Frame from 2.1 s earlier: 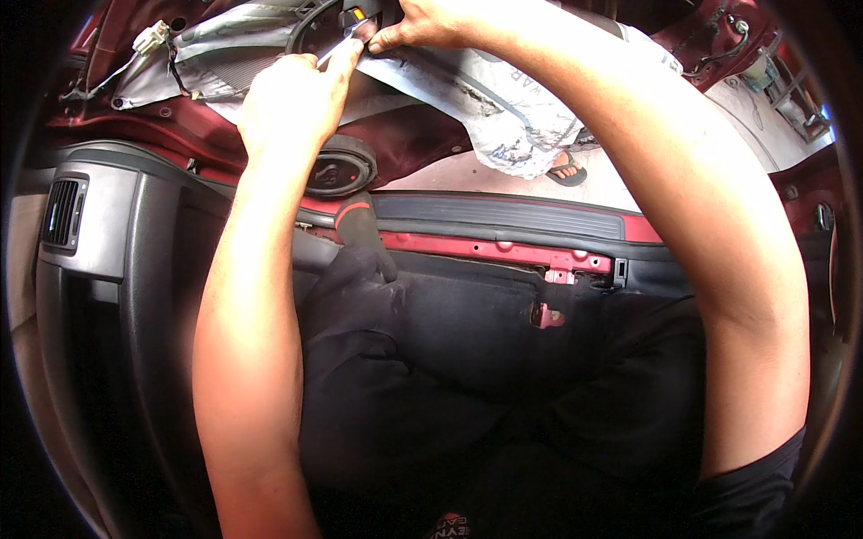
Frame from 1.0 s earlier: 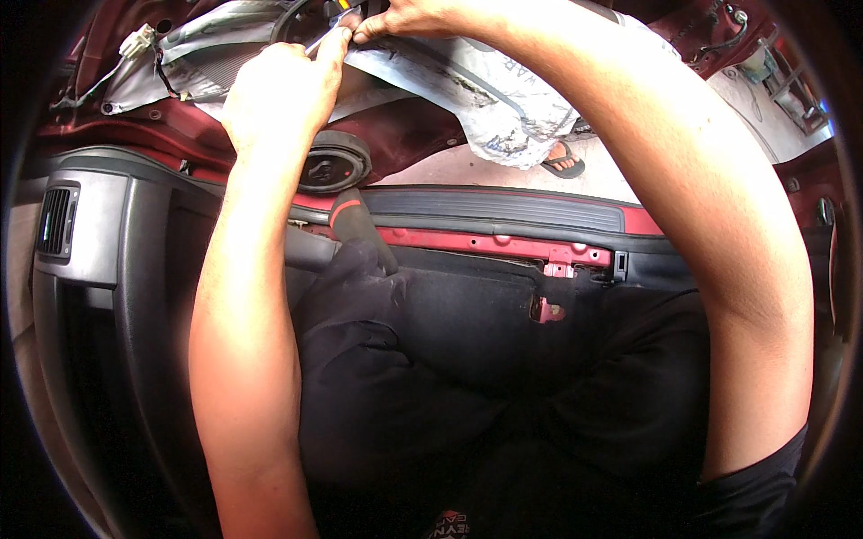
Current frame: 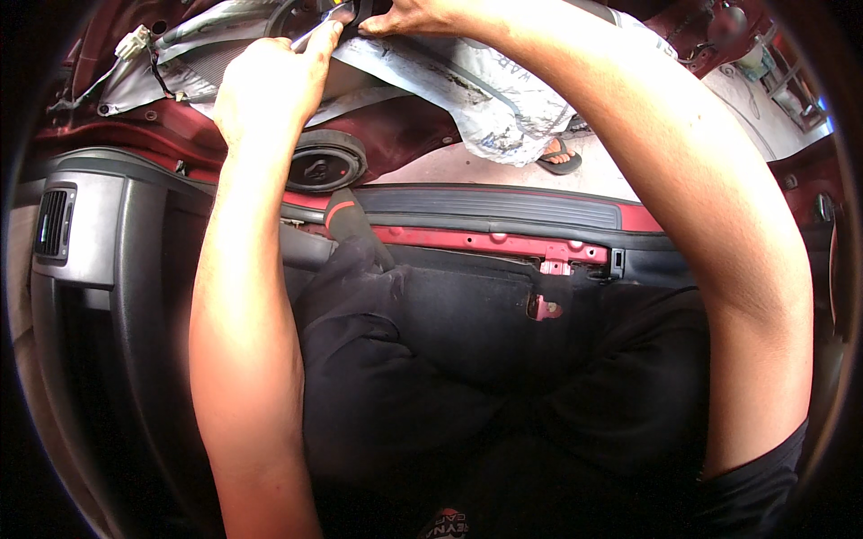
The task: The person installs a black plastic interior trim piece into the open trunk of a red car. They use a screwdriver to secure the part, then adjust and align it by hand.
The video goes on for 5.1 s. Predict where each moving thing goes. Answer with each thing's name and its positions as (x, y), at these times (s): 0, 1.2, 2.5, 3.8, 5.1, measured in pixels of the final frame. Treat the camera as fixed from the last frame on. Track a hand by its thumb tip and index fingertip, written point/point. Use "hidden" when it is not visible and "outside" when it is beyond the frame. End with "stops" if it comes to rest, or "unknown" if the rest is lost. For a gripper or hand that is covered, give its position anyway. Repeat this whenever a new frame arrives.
black plastic interior door handle assembly: (318, 15) (325, 1) outside hidden hidden
left hand: (341, 29)/(283, 62) (346, 24)/(288, 53) outside/(314, 28) (375, 2)/(342, 10) outside/(334, 13)
right hand: (378, 24)/outside (377, 17)/outside outside (383, 206)/(387, 202) (468, 167)/(473, 162)

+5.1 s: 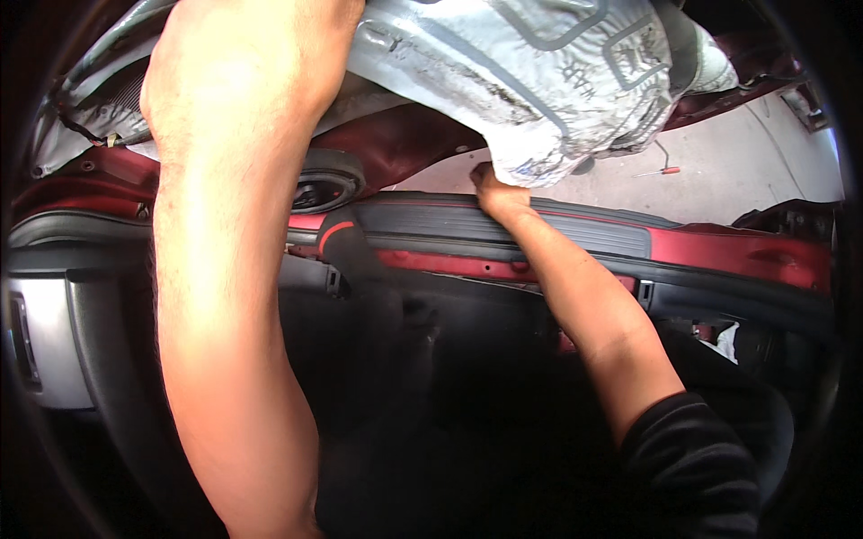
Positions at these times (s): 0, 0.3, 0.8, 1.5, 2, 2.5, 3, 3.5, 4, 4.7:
black plastic interior door handle assembly: hidden outside outside outside (267, 8) (246, 21) (267, 17) (256, 19) (285, 1) (272, 16)
red car door with exposed inner panel: (411, 34) (411, 34) (411, 34) (411, 34) (411, 34) (411, 34) (411, 34) outside outside outside
left hand: outside outside/(248, 32) outside/(267, 16) outside/(272, 43) (91, 99)/(68, 127) (194, 104)/(224, 88) (187, 89)/(183, 116) (181, 96)/(170, 134) (216, 87)/(187, 131) (207, 90)/(191, 128)
right hand: (474, 170)/(478, 162) (512, 183)/(519, 164) (606, 201)/(592, 175) outside outside outside (620, 52)/(640, 3) (709, 80)/(720, 65) (682, 90)/(693, 90) (641, 199)/(644, 178)

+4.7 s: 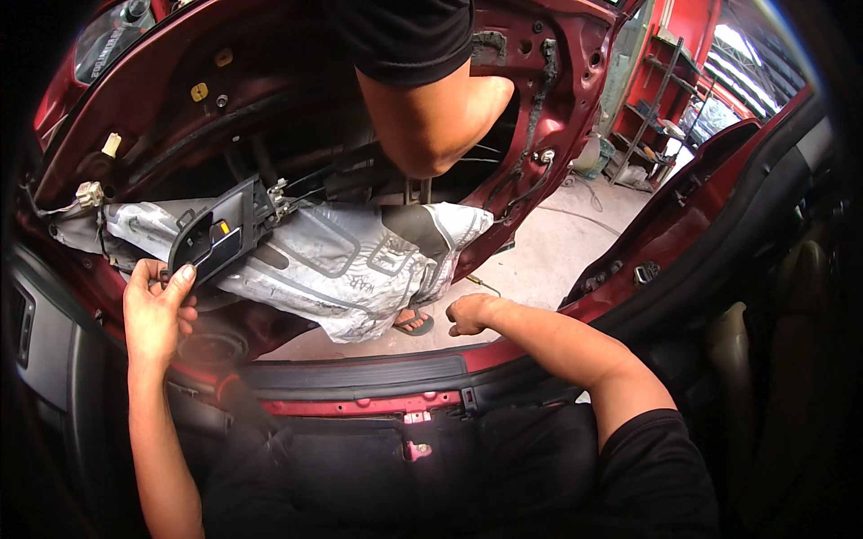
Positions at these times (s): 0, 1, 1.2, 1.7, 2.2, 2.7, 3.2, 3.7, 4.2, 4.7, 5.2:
black plastic interior door handle assembly: (218, 234) (216, 234) (214, 231) (215, 232) (214, 233) (216, 234) (215, 230) (217, 230) (214, 229) (222, 224) (216, 216)
left hand: (189, 264)/(173, 278) (184, 268)/(172, 271) (181, 267)/(171, 271) (182, 266)/(172, 271) (182, 268)/(171, 273) (183, 270)/(173, 273) (181, 269)/(172, 272) (184, 266)/(173, 268) (183, 266)/(172, 267) (192, 259)/(178, 258) (185, 247)/(168, 259)
right hand: (454, 337)/(458, 322) (451, 332)/(455, 317) (452, 331)/(457, 317) (503, 232)/(512, 228) (507, 207)/(515, 214) (503, 222)/(513, 227) (481, 303)/(489, 294) (490, 294)/(498, 284) (483, 302)/(474, 265) (475, 302)/(476, 281) (445, 331)/(457, 318)

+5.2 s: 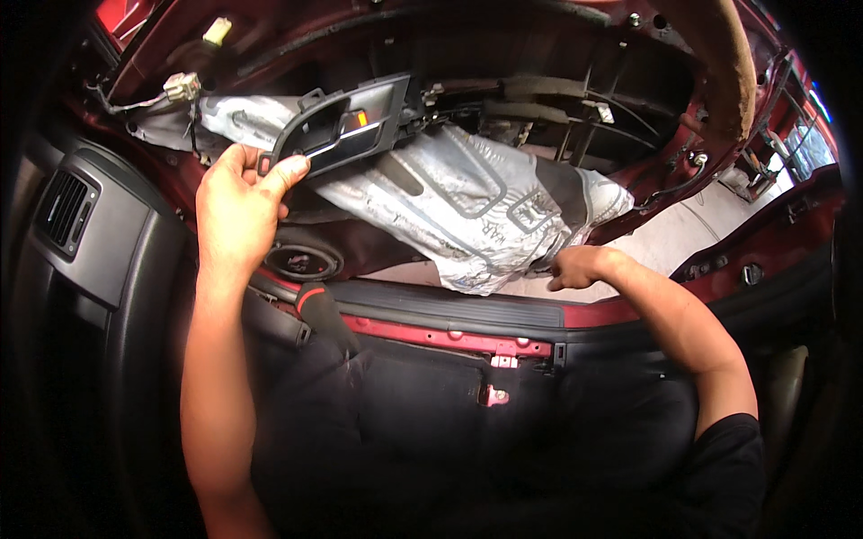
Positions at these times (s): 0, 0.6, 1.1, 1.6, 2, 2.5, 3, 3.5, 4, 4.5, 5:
black plastic interior door handle assembly: (345, 128) (336, 128) (333, 141) (328, 181) (328, 153) (328, 126) (341, 95) (357, 59) (325, 103) (341, 83) (296, 116)
red car door with exposed inner panel: (472, 88) (472, 88) (471, 96) (493, 104) (495, 94) (480, 91) (490, 75) (498, 62) stops
left hand: (302, 159)/(275, 170) (290, 161)/(262, 173) (280, 178)/(252, 183) (263, 234)/(224, 232) (221, 227)/(202, 219) (238, 179)/(216, 165) unknown
right hand: (551, 291)/(562, 281) (477, 264)/(484, 250) (460, 346)/(466, 329) (488, 262)/(491, 248) (465, 259)/(462, 238) (467, 267)/(457, 245) (483, 286)/(477, 268) (407, 90)/(374, 46) (335, 195)/(312, 149) (308, 119)/(298, 58) (334, 103)/(318, 45)

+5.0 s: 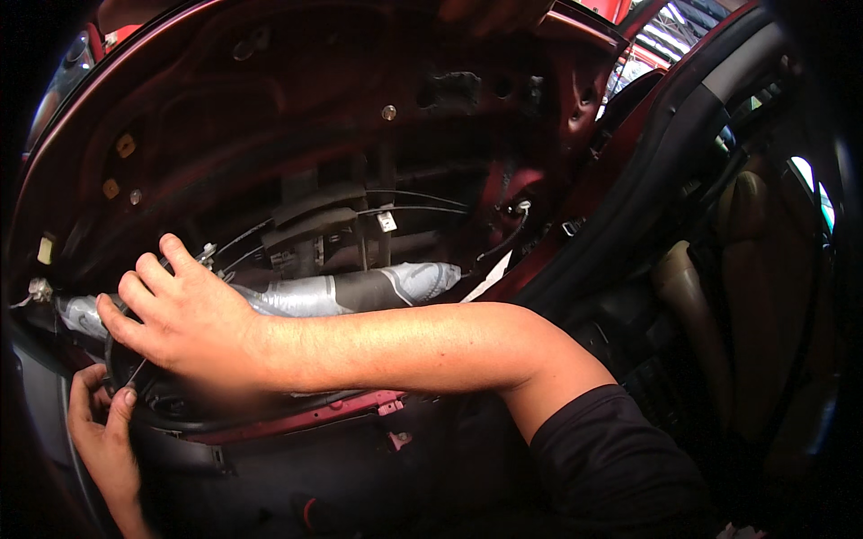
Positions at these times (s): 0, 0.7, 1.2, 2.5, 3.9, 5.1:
black plastic interior door handle assembly: (127, 358) (162, 272) (151, 356) (145, 335) (144, 331) (147, 326)
left hand: (122, 392)/(104, 371) (101, 373)/(86, 345) (123, 435)/(99, 400) (106, 394)/(91, 359) (107, 393)/(90, 357) (115, 393)/(91, 349)
right hand: (147, 347)/(109, 296) (114, 348)/(89, 285) unknown

